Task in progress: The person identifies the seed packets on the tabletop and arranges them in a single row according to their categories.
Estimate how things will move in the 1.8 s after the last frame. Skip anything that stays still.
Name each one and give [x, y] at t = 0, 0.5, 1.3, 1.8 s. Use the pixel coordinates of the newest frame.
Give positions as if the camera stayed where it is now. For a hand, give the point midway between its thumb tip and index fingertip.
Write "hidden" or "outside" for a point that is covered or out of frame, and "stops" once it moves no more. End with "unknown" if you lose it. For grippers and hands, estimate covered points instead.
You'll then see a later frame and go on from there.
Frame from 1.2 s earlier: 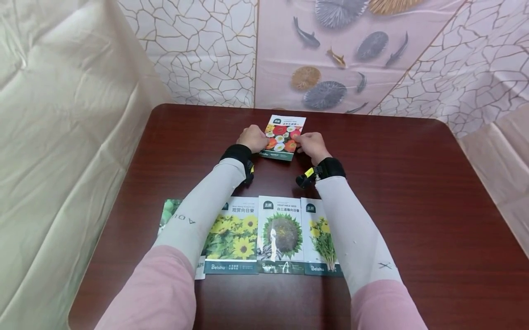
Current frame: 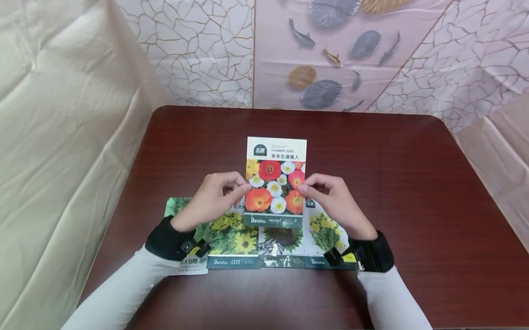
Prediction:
red and white poppy seed packet: [275, 183] [275, 200] [350, 201] [371, 230]
left hand: [255, 192] [253, 210] [328, 211] [351, 234]
right hand: [305, 189] [305, 207] [375, 204] [397, 228]

